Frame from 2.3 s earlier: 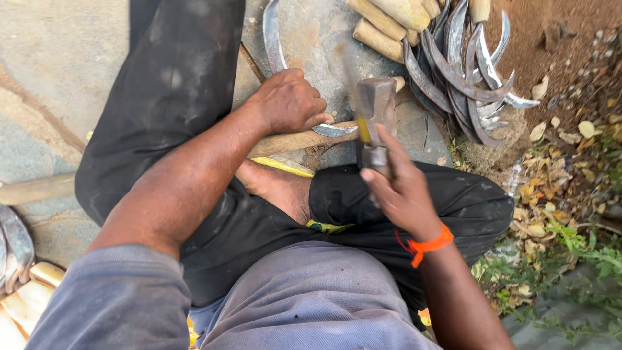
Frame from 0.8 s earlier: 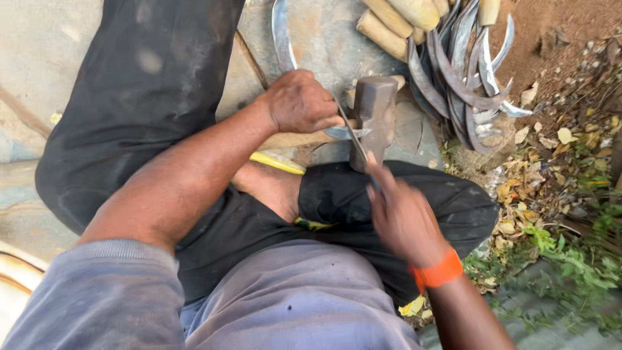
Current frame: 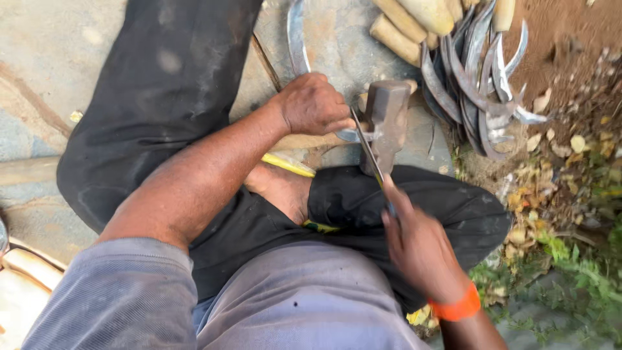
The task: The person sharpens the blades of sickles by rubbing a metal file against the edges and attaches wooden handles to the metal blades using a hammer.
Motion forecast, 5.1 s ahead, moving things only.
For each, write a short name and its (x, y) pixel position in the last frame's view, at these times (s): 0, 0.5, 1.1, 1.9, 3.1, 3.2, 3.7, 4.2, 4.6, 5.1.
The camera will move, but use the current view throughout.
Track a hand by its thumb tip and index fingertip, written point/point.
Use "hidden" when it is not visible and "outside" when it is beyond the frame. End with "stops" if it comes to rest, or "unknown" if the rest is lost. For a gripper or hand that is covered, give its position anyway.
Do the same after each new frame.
sickle with wooden handle: (299, 60) (294, 53) (297, 48) (300, 49) (300, 49) (296, 44) (301, 44) (293, 48) (296, 52) (296, 56)
metal file with yellow mark: (373, 163) (354, 128) (359, 133) (355, 119) (348, 102) (353, 130) (391, 119) (376, 152) (368, 140) (376, 161)
right hand: (382, 209)/(379, 175) (366, 180)/(369, 146) (366, 183)/(372, 145) (360, 174)/(369, 134) (349, 157)/(358, 119) (356, 184)/(366, 143) (385, 165)/(398, 135) (393, 198)/(392, 161) (380, 188)/(381, 149) (384, 201)/(383, 161)

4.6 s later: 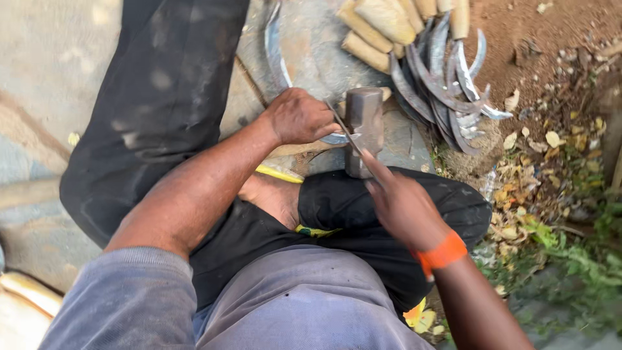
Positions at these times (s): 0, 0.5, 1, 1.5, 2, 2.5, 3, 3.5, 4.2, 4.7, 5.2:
metal file with yellow mark: (355, 146) (365, 165) (348, 147) (327, 120) (329, 118) (343, 141) (357, 162) (343, 147) (362, 128) (331, 118) (341, 136)
right hand: (371, 189)/(368, 152) (377, 201)/(372, 164) (366, 188)/(362, 156) (346, 167)/(344, 134) (345, 165)/(343, 132) (355, 185)/(354, 147) (363, 200)/(362, 163) (352, 184)/(352, 149) (375, 174)/(375, 136) (351, 164)/(346, 128) (360, 183)/(356, 145)

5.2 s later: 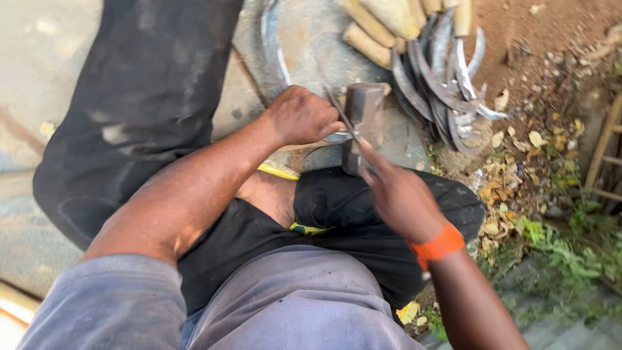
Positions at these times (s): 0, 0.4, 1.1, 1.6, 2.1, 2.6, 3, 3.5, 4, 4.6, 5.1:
metal file with yellow mark: (352, 133) (345, 130) (333, 119) (338, 121) (360, 151) (367, 165) (367, 165) (346, 137) (338, 124) (354, 143) (361, 154)
right hand: (370, 181)/(367, 143) (365, 177)/(362, 140) (352, 165)/(347, 129) (356, 170)/(353, 135) (371, 188)/(366, 149) (372, 194)/(369, 157) (374, 199)/(373, 163) (359, 180)/(358, 146) (355, 161)/(352, 128) (370, 183)/(366, 146) (378, 196)/(373, 159)

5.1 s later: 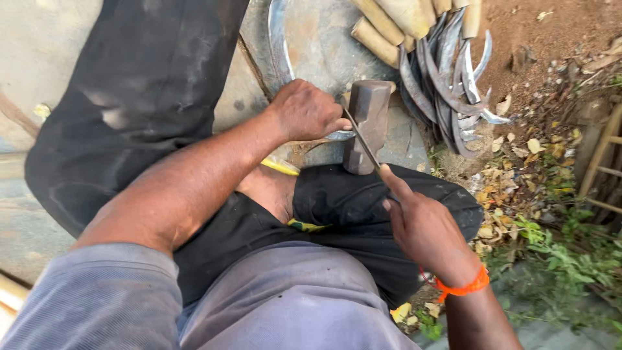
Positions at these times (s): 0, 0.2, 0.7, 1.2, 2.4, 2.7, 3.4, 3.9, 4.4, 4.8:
sickle with wooden handle: (282, 66) (283, 71) (278, 71) (285, 69) (281, 68) (278, 68) (276, 65) (275, 92) (300, 27) (275, 47)
metal file with yellow mark: (371, 156) (349, 117) (347, 120) (367, 153) (361, 143) (347, 115) (355, 130) (414, 126) (402, 116) (378, 150)
left hand: (350, 128)/(326, 120) (347, 130)/(325, 122) (346, 129)/(322, 121) (349, 132)/(324, 123) (349, 131)/(321, 123) (347, 129)/(321, 121) (346, 129)/(319, 121) outside (339, 79)/(342, 52) (345, 108)/(325, 101)
right hand: (386, 200)/(383, 161) (362, 163)/(362, 127) (363, 170)/(364, 135) (376, 198)/(377, 160) (373, 186)/(374, 148) (360, 167)/(363, 131) (371, 177)/(371, 140) (392, 167)/(400, 143) (393, 158)/(400, 126) (385, 195)/(392, 154)

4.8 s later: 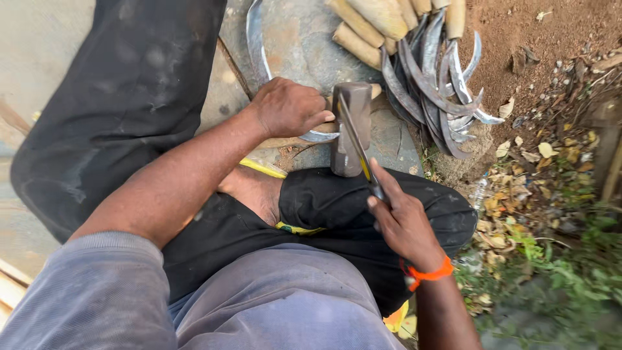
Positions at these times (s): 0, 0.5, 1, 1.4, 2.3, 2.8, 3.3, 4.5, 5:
sickle with wooden handle: (259, 66) (267, 73) (267, 74) (264, 72) (327, 38) (399, 52) (275, 157) (225, 160) (229, 159)
metal file with yellow mark: (362, 156) (353, 164) (349, 158) (324, 113) (440, 89) (446, 103) (401, 123) (323, 121) (314, 117)
left hand: (330, 118)/(312, 112) (329, 130)/(315, 121) (328, 129)/(315, 121) (328, 122)/(309, 117) outside (324, 142)/(331, 124) (225, 274)/(220, 227) (198, 278)/(194, 238) (198, 273)/(197, 233)
right hand: (371, 200)/(375, 158) (368, 204)/(367, 168) (365, 205)/(364, 168) (343, 156)/(346, 119) (418, 130)/(430, 102) (428, 136)/(430, 116) (399, 145)/(403, 127) (321, 140)/(326, 109) (316, 141)/(322, 108)

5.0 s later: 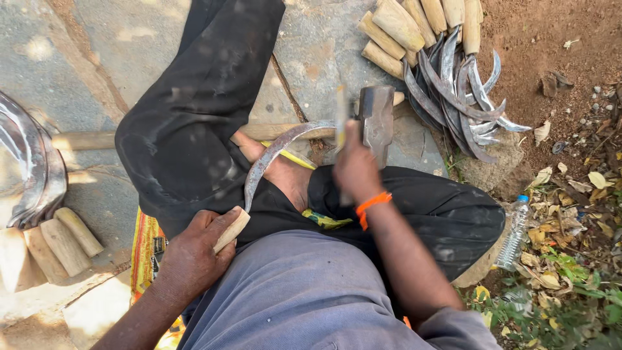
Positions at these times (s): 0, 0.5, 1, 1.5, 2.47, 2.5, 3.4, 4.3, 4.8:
sickle with wooden handle: (269, 153) (268, 153) (271, 157) (274, 148) (279, 162) (277, 159) (283, 163) outside outside
metal file with yellow mark: (341, 134) (294, 181) (317, 148) (315, 143) (337, 138) (342, 138) (311, 191) (351, 158) (351, 158)
left hand: (234, 243)/(238, 208) (232, 239)/(241, 203) (235, 240)/(244, 204) (241, 224)/(251, 191) (249, 223)/(252, 191) (245, 220)/(247, 189) (216, 185)/(228, 179) (335, 115)/(360, 96) (298, 106)/(308, 99)
right hand: (342, 154)/(348, 127) (318, 198)/(306, 170) (328, 185)/(320, 162) (325, 162)/(319, 140) (328, 148)/(326, 119) (337, 147)/(338, 117) (313, 199)/(305, 172) (381, 182)/(387, 160) (375, 188)/(380, 166)

